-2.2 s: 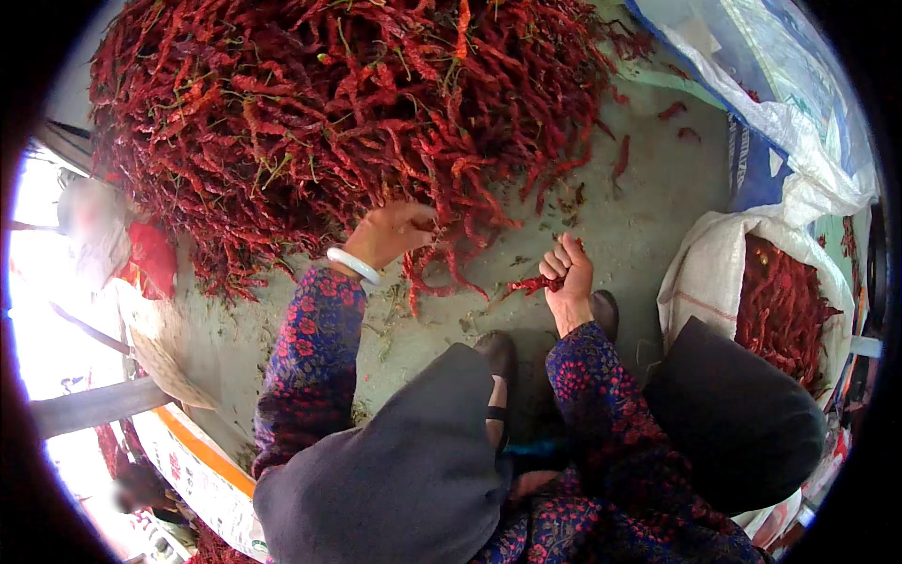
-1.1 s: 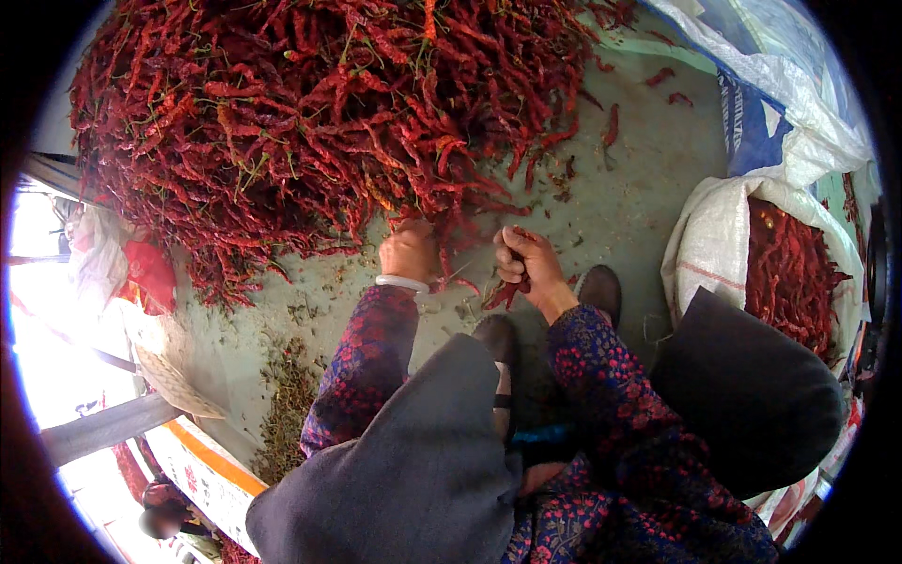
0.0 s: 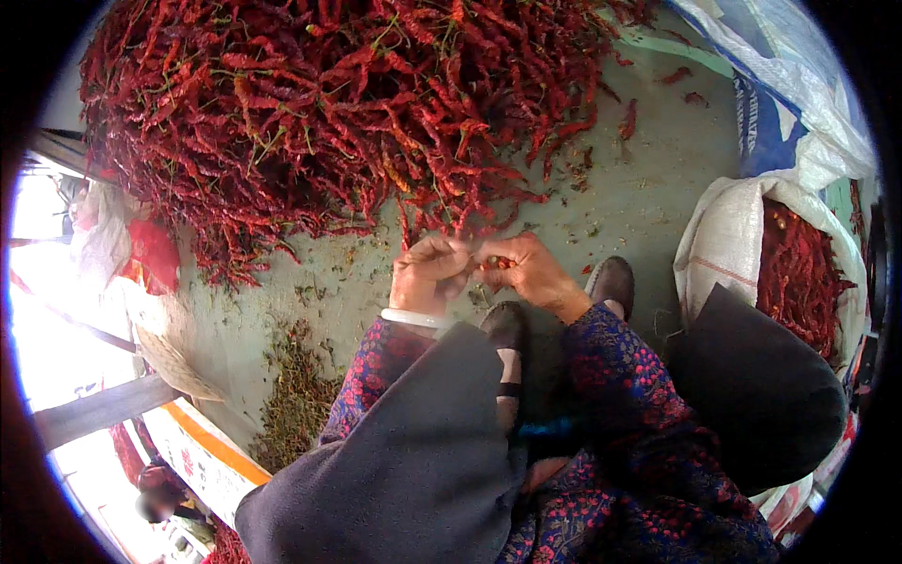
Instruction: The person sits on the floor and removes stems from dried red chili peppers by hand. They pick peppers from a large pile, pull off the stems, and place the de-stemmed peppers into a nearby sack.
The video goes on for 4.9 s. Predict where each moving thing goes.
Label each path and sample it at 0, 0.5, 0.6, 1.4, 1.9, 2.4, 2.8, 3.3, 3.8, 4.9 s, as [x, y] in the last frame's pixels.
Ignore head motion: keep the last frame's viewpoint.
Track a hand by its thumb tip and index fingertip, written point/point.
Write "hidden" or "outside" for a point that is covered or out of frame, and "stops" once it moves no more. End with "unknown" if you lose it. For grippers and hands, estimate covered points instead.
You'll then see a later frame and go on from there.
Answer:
bunch of dried red chilies: [500, 265] [521, 291] [517, 296] [513, 267] [511, 273] [513, 276] [538, 259] [517, 294] [502, 278] [493, 305]
pale pinkish chili: hidden [440, 257] [440, 257] [445, 230] [459, 248] [456, 268] [408, 305] [358, 335] stops
left hand: [458, 249]/[460, 245] [394, 343]/[398, 323] [418, 299]/[420, 281] [393, 219]/[398, 217] [411, 231]/[411, 228] [414, 244]/[414, 243] [400, 290]/[399, 280] [434, 284]/[438, 265] [421, 241]/[420, 237] [468, 286]/[473, 273]
right hand: [476, 276]/[476, 265] [503, 231]/[522, 248] [494, 242]/[510, 253] [493, 229]/[490, 218] [487, 233]/[481, 223] [479, 239]/[473, 237] [523, 205]/[517, 209] [481, 256]/[482, 261] [486, 238]/[479, 231] [470, 283]/[478, 281]

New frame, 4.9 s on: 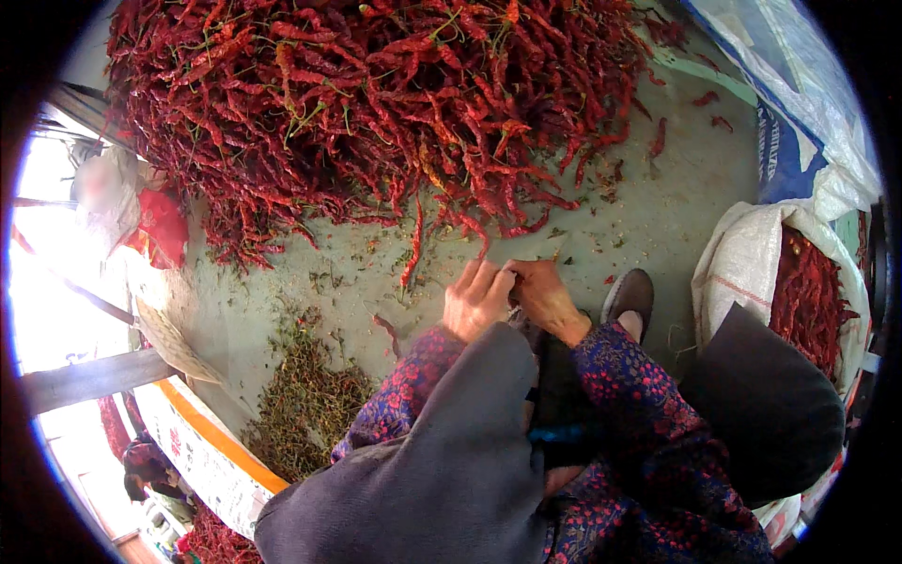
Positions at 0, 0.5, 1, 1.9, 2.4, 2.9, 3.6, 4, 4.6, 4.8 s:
bunch of dried red chilies: [516, 307] [551, 268] [541, 296] [505, 295] [485, 294] [504, 297] [531, 301] [525, 300] [516, 298] [509, 301]
thin red chili: [479, 235] [479, 235] [479, 235] [479, 235] [479, 235] [479, 235] [479, 235] [486, 241] [495, 250] [488, 253]
left hand: [495, 286]/[502, 274] [482, 342]/[480, 330] [390, 301]/[386, 301] [450, 293]/[457, 280] [470, 297]/[470, 279] [372, 296]/[364, 280] [448, 225]/[456, 211] [431, 238]/[448, 211] [476, 259]/[492, 234] [475, 262]/[484, 239]
right hand: [495, 284]/[503, 283] [530, 249]/[538, 250] [532, 235]/[535, 247] [468, 300]/[457, 271] [471, 317]/[473, 301] [467, 350]/[465, 336] [518, 246]/[524, 253] [510, 250]/[513, 252] [489, 262]/[488, 241] [485, 265]/[488, 249]

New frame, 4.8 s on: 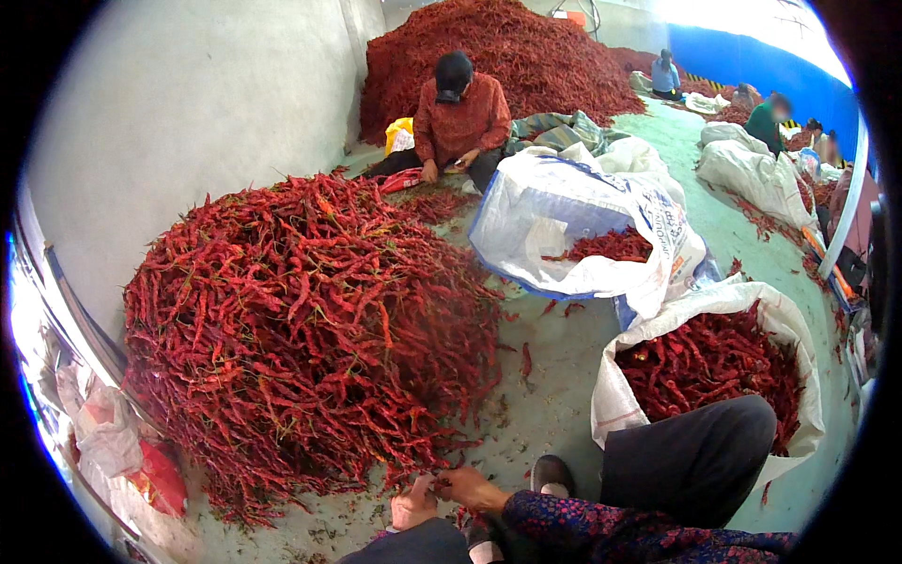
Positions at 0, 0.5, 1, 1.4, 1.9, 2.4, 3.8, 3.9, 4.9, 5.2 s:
bunch of dried red chilies: [462, 510] [467, 511] [471, 512] [485, 516] [474, 501] [472, 502] [493, 485] [489, 491] [442, 503] [433, 480]
left hand: [428, 494]/[429, 479] [430, 499]/[428, 503] [436, 503]/[436, 501] [444, 517]/[446, 516] [408, 508]/[405, 493] [430, 485]/[429, 474] [323, 548]/[324, 549] [311, 542]/[312, 544] [393, 458]/[397, 455] [400, 458]/[402, 454]
right hand: [435, 494]/[436, 484] [439, 497]/[439, 492] [442, 502]/[445, 491] [456, 516]/[452, 513] [456, 478]/[453, 477] [453, 474]/[454, 477] [472, 457]/[479, 459] [468, 460]/[477, 462] [422, 477]/[420, 470] [425, 480]/[425, 470]

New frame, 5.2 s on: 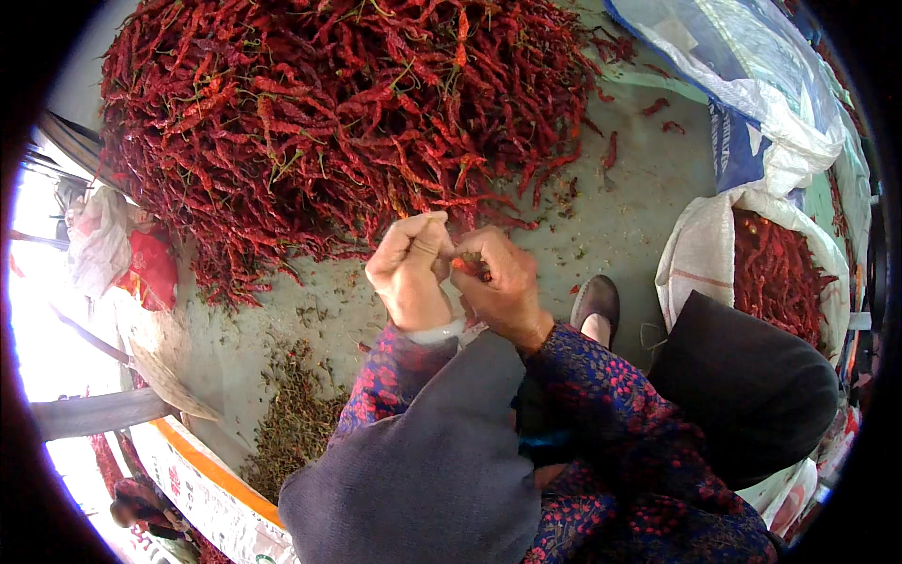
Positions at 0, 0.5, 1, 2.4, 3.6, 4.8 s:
bunch of dried red chilies: [468, 268] [503, 267] [535, 267] [488, 311] [509, 307] [488, 310]
left hand: [431, 223]/[435, 217] [380, 207]/[387, 197] [333, 352]/[337, 347] [465, 331]/[468, 318] [419, 251]/[406, 237] [444, 268]/[444, 250]
right hand: [456, 266]/[461, 251] [422, 311]/[426, 305] [560, 195]/[547, 206] [465, 282]/[463, 287] [497, 247]/[501, 262] [472, 264]/[463, 256]

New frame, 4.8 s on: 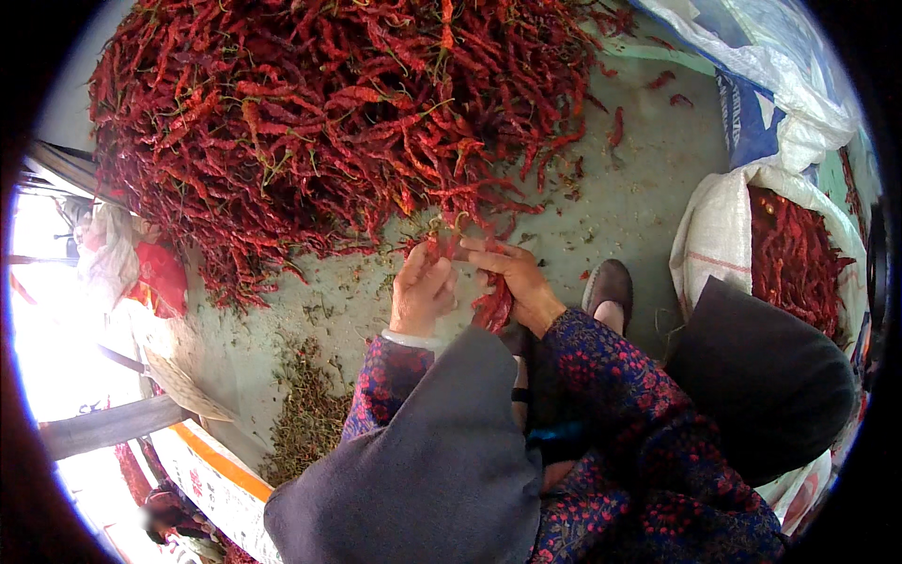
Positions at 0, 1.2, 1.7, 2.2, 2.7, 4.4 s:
bunch of dried red chilies: [493, 302] [504, 316] [502, 326] [475, 320] [443, 313] [530, 286]
left hand: [444, 260]/[445, 240] [458, 268]/[456, 268] [458, 277]/[455, 272] [441, 311]/[427, 286] [397, 278]/[401, 269] [361, 340]/[350, 340]
right hand: [474, 255]/[465, 246] [468, 286]/[470, 290] [463, 312]/[471, 297] [453, 343]/[450, 324] [436, 338]/[436, 334] [526, 224]/[532, 235]

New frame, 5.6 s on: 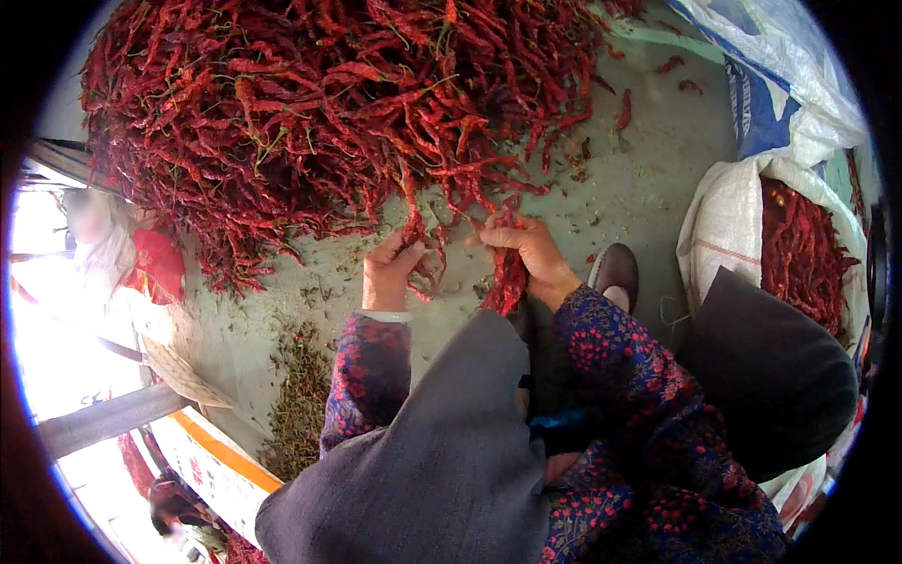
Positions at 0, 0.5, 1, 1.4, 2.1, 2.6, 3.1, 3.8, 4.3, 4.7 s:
bunch of dried red chilies: [506, 276] [500, 273] [509, 266] [507, 265] [504, 283] [513, 287] [514, 288] [511, 299] [499, 299] [461, 287]
left hand: [420, 242]/[422, 226] [446, 247]/[440, 217] [463, 255]/[457, 220] [464, 267]/[459, 226] [463, 235]/[458, 229] [454, 240]/[455, 237] [458, 246]/[462, 243] [460, 242]/[459, 244] [474, 271]/[479, 252] [439, 260]/[431, 248]
right hand: [490, 230]/[491, 232] [482, 230]/[478, 219] [500, 217]/[494, 203] [496, 223]/[493, 202] [474, 253]/[479, 231] [478, 257]/[475, 243] [478, 261]/[472, 244] [473, 265]/[473, 260] [480, 269]/[475, 268] [449, 295]/[458, 283]

